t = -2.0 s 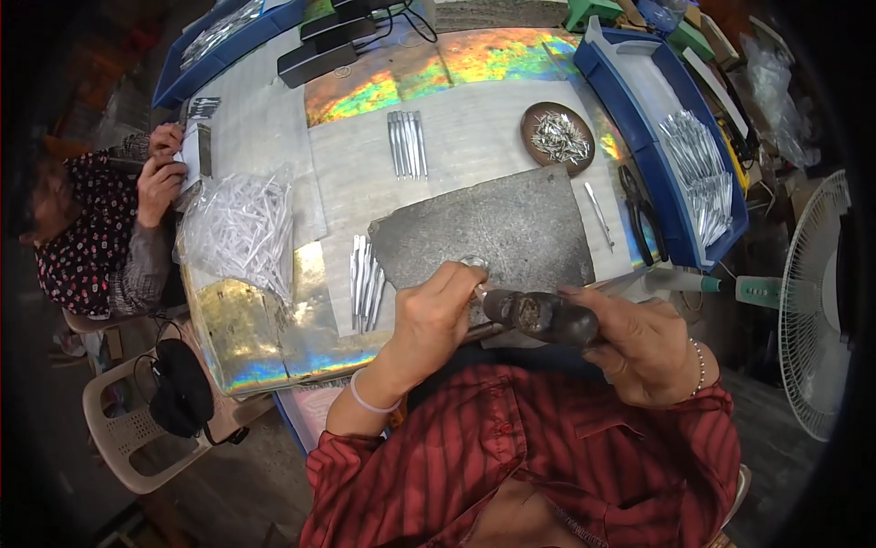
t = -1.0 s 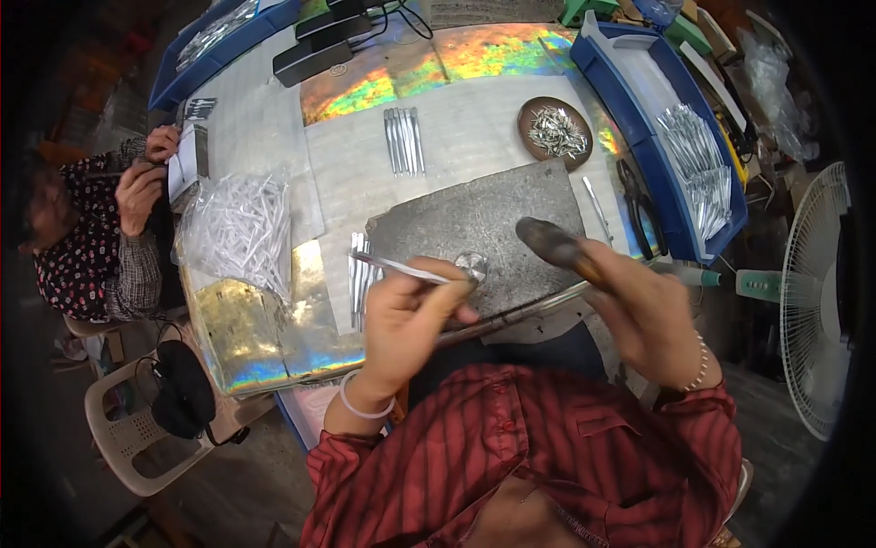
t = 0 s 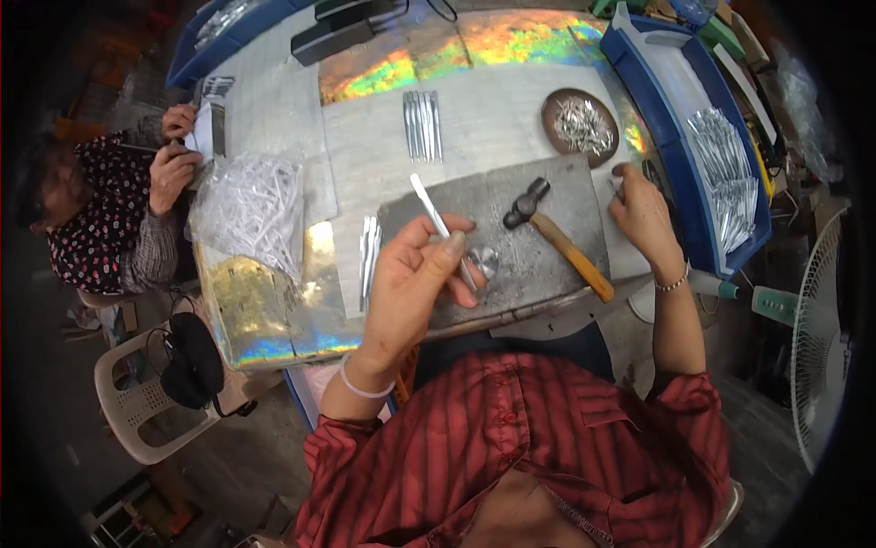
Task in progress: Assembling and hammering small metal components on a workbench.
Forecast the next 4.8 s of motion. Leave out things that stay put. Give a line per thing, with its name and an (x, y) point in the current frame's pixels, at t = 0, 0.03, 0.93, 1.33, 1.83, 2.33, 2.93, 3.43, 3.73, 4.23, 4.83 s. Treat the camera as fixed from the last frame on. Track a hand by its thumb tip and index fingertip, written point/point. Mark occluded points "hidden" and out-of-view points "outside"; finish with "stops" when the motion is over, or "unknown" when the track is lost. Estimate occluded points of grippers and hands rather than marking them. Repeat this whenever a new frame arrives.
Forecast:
slim silver metal handle: (442, 230) (441, 230) (496, 293) (506, 298) (514, 304) (510, 317) (528, 338) (547, 351) (546, 357) (544, 351) (488, 310)
slim silver metal handle with tip: (619, 190) (620, 189) (523, 297) (516, 297) (524, 304) (517, 318) (533, 342) (553, 353) (552, 358) (550, 353) (637, 240)
left hand: (452, 236)/(467, 229) (453, 239)/(467, 232) (491, 309)/(501, 286) (501, 320)/(501, 303) (510, 326)/(509, 322) (520, 300)/(519, 294) (548, 322)/(542, 318) (569, 328)/(563, 330) (569, 335)/(559, 337) (571, 335)/(560, 336) (481, 296)/(484, 281)
right hand: (623, 198)/(623, 178) (624, 199)/(625, 180) (528, 298)/(531, 283) (513, 314)/(523, 296) (519, 319)/(535, 311) (510, 259)/(531, 271) (546, 279)/(564, 288) (565, 291)/(579, 298) (566, 300)/(579, 309) (571, 299)/(579, 310) (635, 195)/(641, 200)

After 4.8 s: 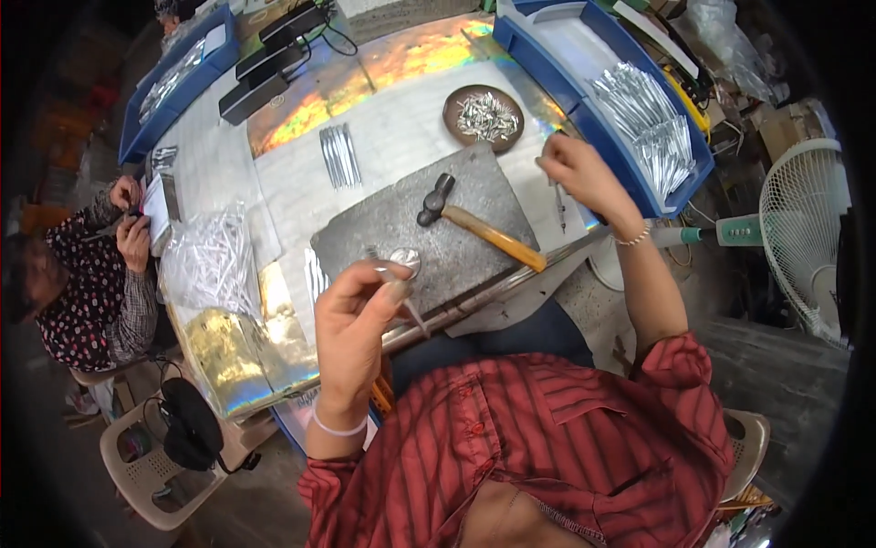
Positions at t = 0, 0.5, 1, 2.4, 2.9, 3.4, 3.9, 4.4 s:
slim silver metal handle: (405, 300) (428, 297) (432, 355) (436, 330) (445, 330) (437, 331) (427, 337) (409, 350)
slim silver metal handle with tip: (560, 203) (539, 191) stops
left hand: (394, 289)/(395, 275) (411, 304)/(398, 303) (439, 358)/(437, 344) (451, 344)/(450, 334) (456, 340)/(454, 335) (457, 346)/(441, 342) (443, 345)/(447, 330) (431, 355)/(435, 345)
right hand: (545, 161)/(555, 164) (468, 299)/(450, 278) (434, 324)/(437, 322) (432, 314)/(443, 316) (441, 314)/(447, 316) (442, 311)/(444, 316) (428, 325)/(432, 321) (416, 333)/(420, 330)

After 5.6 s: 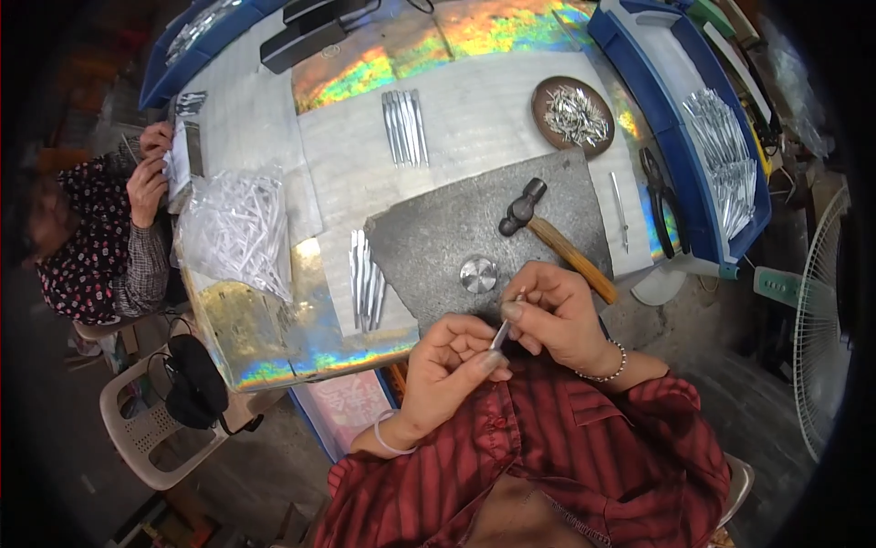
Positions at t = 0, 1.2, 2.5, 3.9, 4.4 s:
wooden-handled ball-peen hammer: (553, 238) (553, 238) (611, 114) (612, 159) (529, 302)
slim silver metal handle: (501, 336) (385, 129) stops
slim silver metal handle: hidden hidden (389, 327) (416, 315) (448, 316)
left hand: (489, 356)/(487, 336) (363, 122)/(359, 115) (399, 326)/(373, 317) (437, 330)/(438, 305) (447, 323)/(460, 310)
right hand: (509, 309)/(510, 305) (508, 318)/(511, 309) (606, 131)/(614, 125) (590, 178)/(595, 181) (494, 333)/(495, 327)

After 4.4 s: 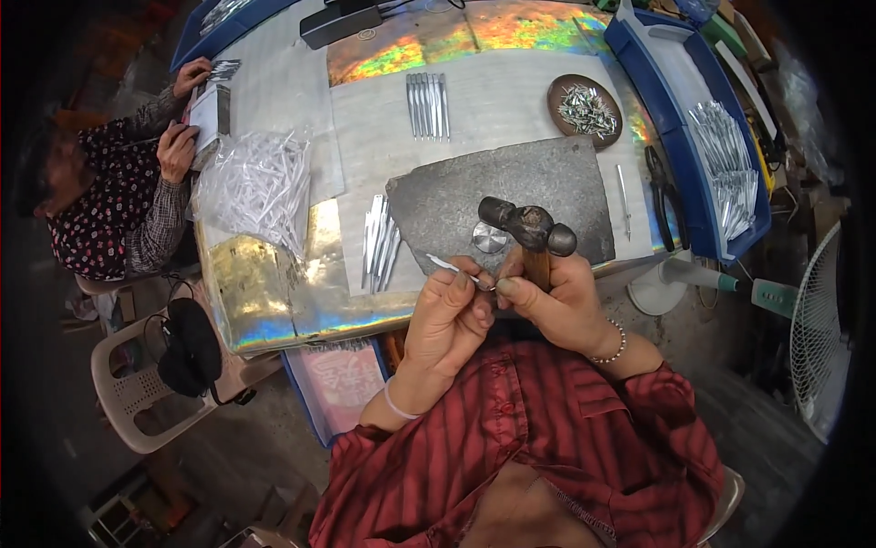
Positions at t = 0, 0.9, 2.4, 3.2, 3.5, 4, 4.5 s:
wooden-handled ball-peen hammer: (535, 260) (551, 237) (548, 229) stops
slim silver metal handle: (457, 271) (405, 263) (436, 242) (433, 237) (432, 239) (431, 240) (491, 275)
small metal tip: (493, 288) (452, 278) (486, 245) (484, 242) (482, 242) (482, 242) hidden
left hand: (456, 278)/(469, 267) (418, 271)/(425, 262) (474, 247)/(473, 240) (474, 240)/(472, 240) (474, 245)/(470, 238) (474, 244)/(470, 237) (487, 256)/(496, 244)
right hand: (501, 286)/(502, 283) (532, 263)/(538, 227) (544, 253)/(542, 222) stops

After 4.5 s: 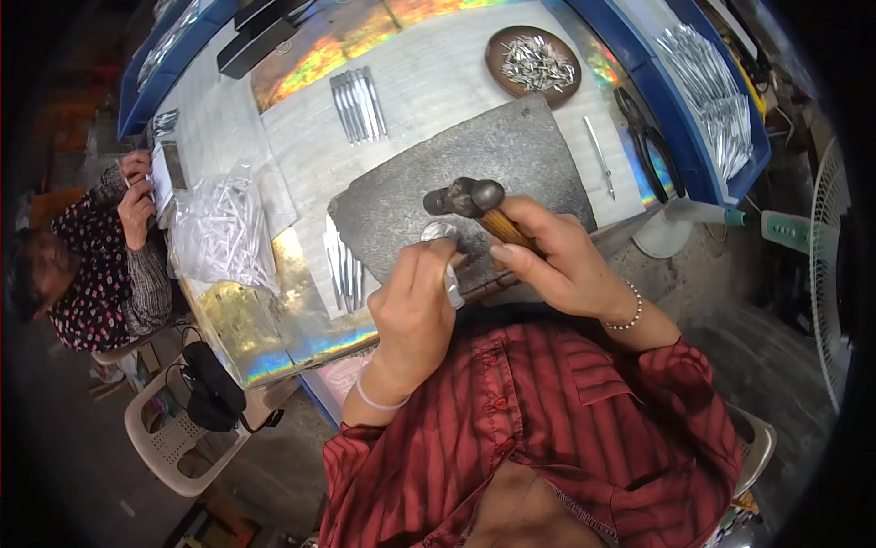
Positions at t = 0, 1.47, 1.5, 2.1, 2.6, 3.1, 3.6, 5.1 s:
wooden-handled ball-peen hammer: (498, 223) (452, 384) (468, 354) (512, 204) (501, 190) (513, 194) stops
slim silver metal handle with tip: (600, 156) (600, 156) (600, 156) (600, 156) (600, 156) (596, 130) (634, 166) (471, 274)
slim silver metal handle: (452, 281) (461, 256) (455, 256) (332, 251) (348, 235) (382, 228) (430, 267) (460, 277)
left hand: (446, 260)/(450, 248) (449, 262)/(455, 249) (445, 261)/(454, 248) (363, 253)/(382, 248) (389, 255)/(402, 251) (416, 262)/(410, 226) (429, 273)/(440, 233) (461, 297)/(455, 288)
right hand: (500, 255)/(487, 213) (585, 395)/(576, 356) (557, 359)/(546, 315) (558, 220)/(538, 170) (545, 197)/(533, 157) (605, 143)/(603, 118) (636, 144)/(641, 142) (461, 302)/(482, 288)

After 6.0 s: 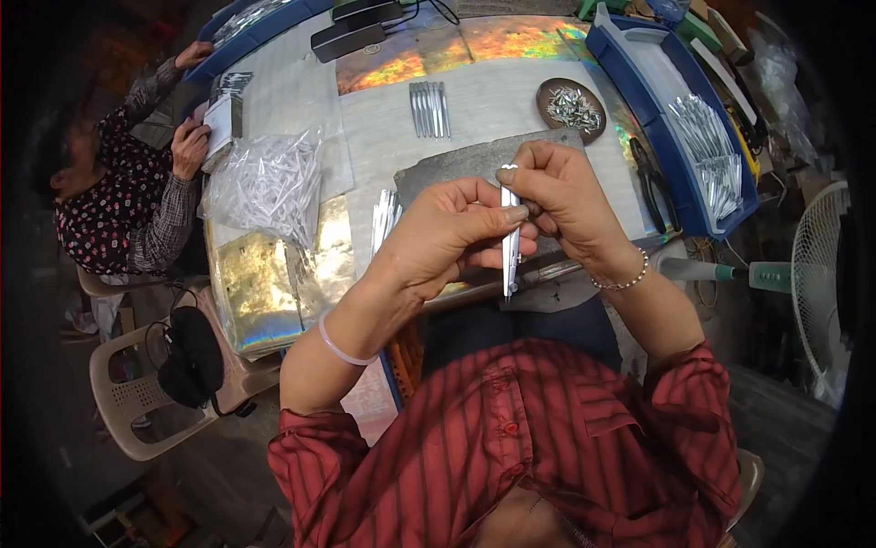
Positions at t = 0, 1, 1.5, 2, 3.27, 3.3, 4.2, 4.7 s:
slim silver metal handle with tip: (515, 230) (534, 233) (578, 217) hidden (622, 192) stops
slim silver metal handle: (506, 230) (524, 233) (517, 244) (449, 257) stops
left hand: (515, 208)/(513, 210) (539, 213)/(532, 211) (526, 223)/(519, 218) (442, 247)/(443, 237) (458, 262)/(451, 247) stops
right hand: (505, 173)/(522, 188) (539, 175)/(550, 191) (585, 165)/(581, 173) (605, 166)/(612, 167) (559, 206)/(558, 184) (558, 206)/(557, 184) (556, 205)/(562, 194) (555, 210)/(562, 196)

